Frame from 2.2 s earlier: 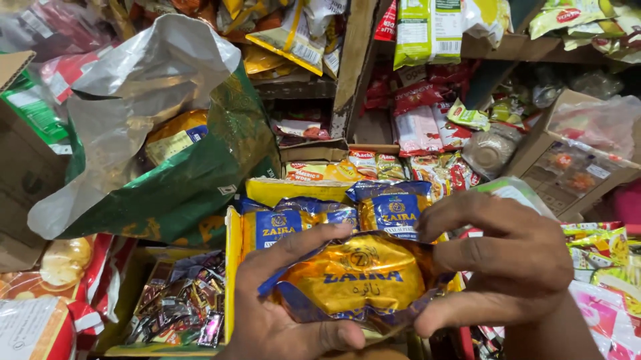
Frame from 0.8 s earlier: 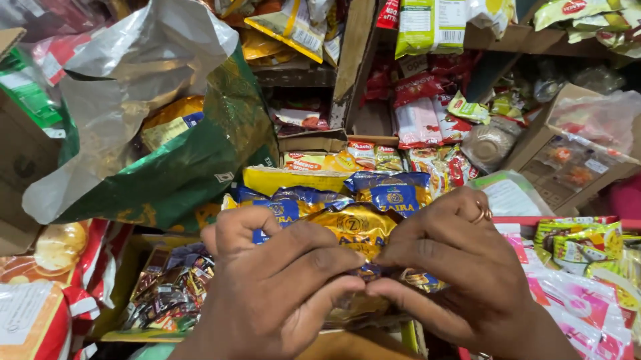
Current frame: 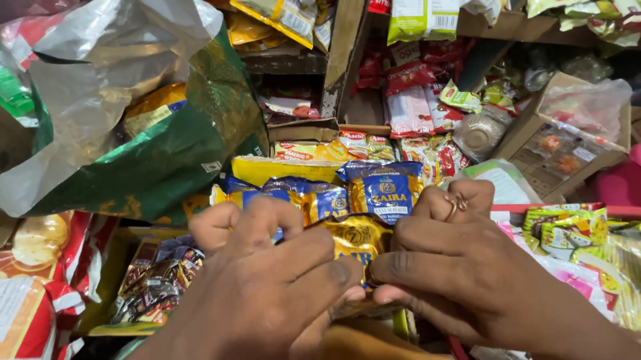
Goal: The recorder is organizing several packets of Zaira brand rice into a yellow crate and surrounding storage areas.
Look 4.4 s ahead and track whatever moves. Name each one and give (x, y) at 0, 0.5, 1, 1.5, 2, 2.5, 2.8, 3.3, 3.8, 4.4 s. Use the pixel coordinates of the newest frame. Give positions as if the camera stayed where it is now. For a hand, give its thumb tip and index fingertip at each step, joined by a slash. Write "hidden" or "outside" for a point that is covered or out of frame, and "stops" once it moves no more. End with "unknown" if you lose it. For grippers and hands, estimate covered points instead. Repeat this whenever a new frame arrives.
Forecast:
blue and gold Zaira rice packet: (351, 258) (351, 272) (333, 288) (325, 279) (365, 280) (332, 288) (337, 292) (358, 296) (322, 205) (304, 186)
left hand: (340, 299)/(346, 276) (353, 316)/(297, 291) outside/(307, 303) outside/(308, 241) (353, 340)/(335, 237) (349, 355)/(341, 247) outside/(354, 260) (366, 358)/(359, 237) (332, 266)/(323, 168) (305, 213)/(295, 146)
right hand: (382, 311)/(381, 282) (380, 312)/(394, 284) outside/(366, 302) outside/(325, 289) (438, 338)/(393, 282) outside/(341, 303) outside/(351, 304) outside/(378, 271) (440, 346)/(313, 175) (398, 267)/(338, 154)

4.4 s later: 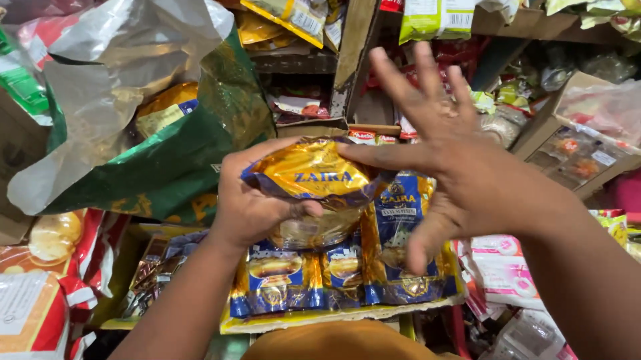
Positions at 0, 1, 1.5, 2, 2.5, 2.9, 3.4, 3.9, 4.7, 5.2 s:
blue and gold Zaira rice packet: (319, 190) (316, 202) (317, 222) (328, 225) (336, 217) (325, 229) (332, 216) (331, 215) (352, 228) (358, 234)
left hand: (319, 217)/(310, 149) (324, 201)/(318, 153) (315, 205)/(311, 177) (322, 189)/(316, 164) (350, 233)/(329, 178) (330, 217)/(319, 190) (349, 241)/(319, 192) (348, 245)/(341, 203) (358, 272)/(339, 218) (368, 246)/(342, 212)
right hand: (412, 275)/(354, 158) (403, 210)/(382, 184) (368, 236)/(365, 190) (377, 164)/(381, 162) (368, 183)/(353, 173) (363, 254)/(357, 182) (358, 219)/(360, 186) (455, 193)/(389, 167) (372, 254)/(372, 208) (371, 225)/(374, 204)

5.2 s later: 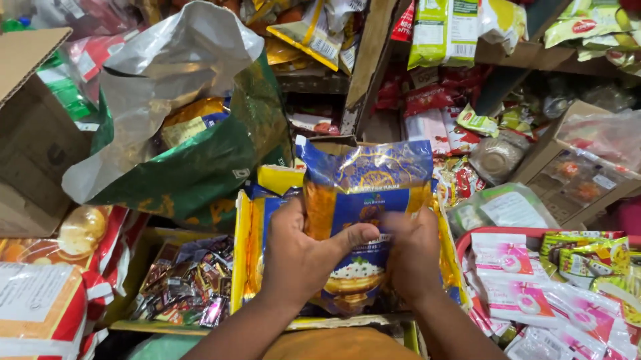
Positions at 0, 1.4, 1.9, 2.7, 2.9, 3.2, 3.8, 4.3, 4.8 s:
blue and gold Zaira rice packet: (363, 228) (331, 243) (340, 251) (338, 242) (340, 245) (338, 229) (343, 231) stops
large green bag with silver lining: (182, 125) (182, 125) (182, 125) (182, 125) (182, 125) (182, 125) (182, 125) (219, 125) (208, 120)
left hand: (373, 230)/(350, 202) (286, 208)/(346, 191) (274, 212)/(346, 199) (373, 279)/(316, 219) (371, 278)/(328, 206) (358, 277)/(334, 203) (156, 58)/(149, 57) (171, 105)/(167, 107) (216, 135)/(221, 125)
right hand: (375, 214)/(378, 199) (316, 258)/(340, 160) (371, 194)/(368, 160) (391, 232)/(399, 193) (389, 229)/(399, 183) (346, 256)/(359, 202) (415, 258)/(415, 247) (420, 253)/(422, 255) (416, 252)/(419, 256)

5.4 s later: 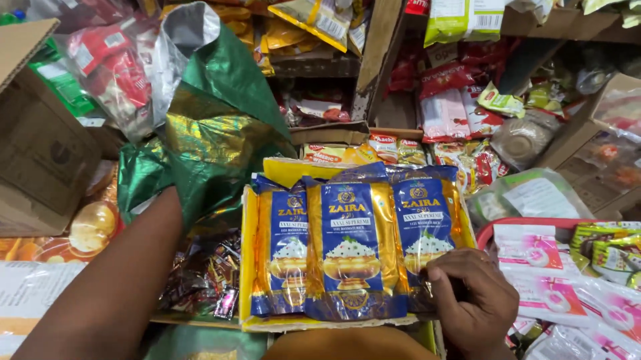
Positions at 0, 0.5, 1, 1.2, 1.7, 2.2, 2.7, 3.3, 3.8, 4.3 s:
blue and gold Zaira rice packet: hidden hidden (165, 171) (328, 320) (376, 242) (379, 230) (370, 229) (358, 240) (354, 243) (349, 233)
large green bag with silver lining: (205, 125) (189, 121) (168, 129) stops
left hand: (193, 149)/(201, 135) (189, 121)/(185, 111) (96, 156)/(106, 159) (357, 273)/(299, 276) (271, 180)/(317, 180) (380, 286)/(378, 239) (356, 314)/(346, 209) (344, 322)/(342, 253) (322, 321)/(333, 276) (339, 305)/(358, 261)
right hand: (434, 264)/(438, 269) (430, 263)/(434, 266) (474, 253)/(470, 246) (405, 290)/(393, 204) (405, 240)/(384, 224) (401, 235)/(386, 218) (397, 268)/(378, 233) (413, 276)/(422, 231) (411, 315)/(403, 289) (382, 295)/(376, 258)

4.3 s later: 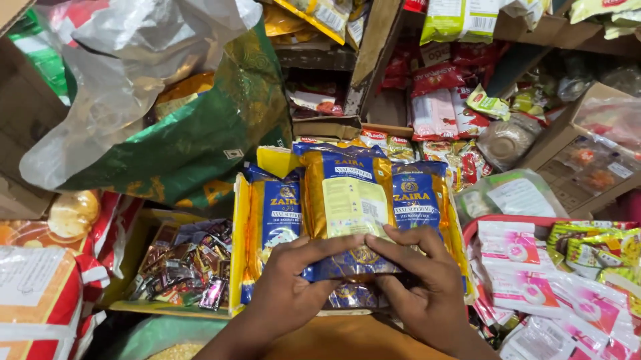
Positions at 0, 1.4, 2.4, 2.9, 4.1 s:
blue and gold Zaira rice packet: (348, 212) (355, 208) (342, 234) (373, 204) (359, 204)
left hand: (335, 282)/(357, 237) (333, 266)/(346, 266) (307, 266)/(308, 242) (247, 207)/(286, 206) (345, 175)/(347, 183)
right hand: (376, 274)/(373, 238) (409, 253)/(411, 244) (445, 223)/(422, 231) (438, 229)/(412, 220) (376, 172)/(360, 169)

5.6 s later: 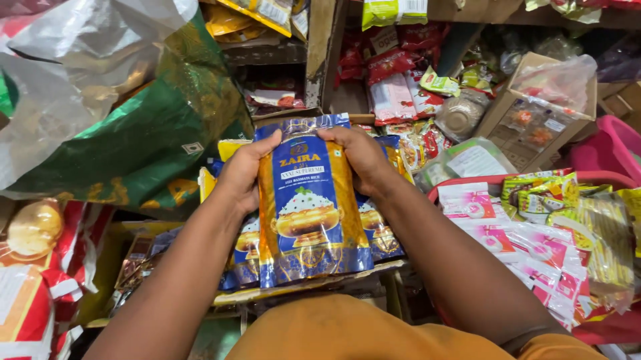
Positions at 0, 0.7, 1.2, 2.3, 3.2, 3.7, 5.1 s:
blue and gold Zaira rice packet: (309, 200) (308, 187) (304, 180) (346, 178) (324, 175) (322, 198) (292, 158)
left hand: (278, 135)/(295, 146) (303, 155)/(306, 152) (279, 142)/(298, 150) (304, 149)/(260, 90) (295, 111)/(316, 129) (291, 116)/(297, 120) (289, 171)/(295, 158)
right hand: (320, 131)/(307, 140) (323, 140)/(315, 139) (311, 166)/(301, 146) (373, 164)/(376, 125) (364, 119)/(339, 118) (361, 123)/(337, 136) (318, 217)/(301, 171)

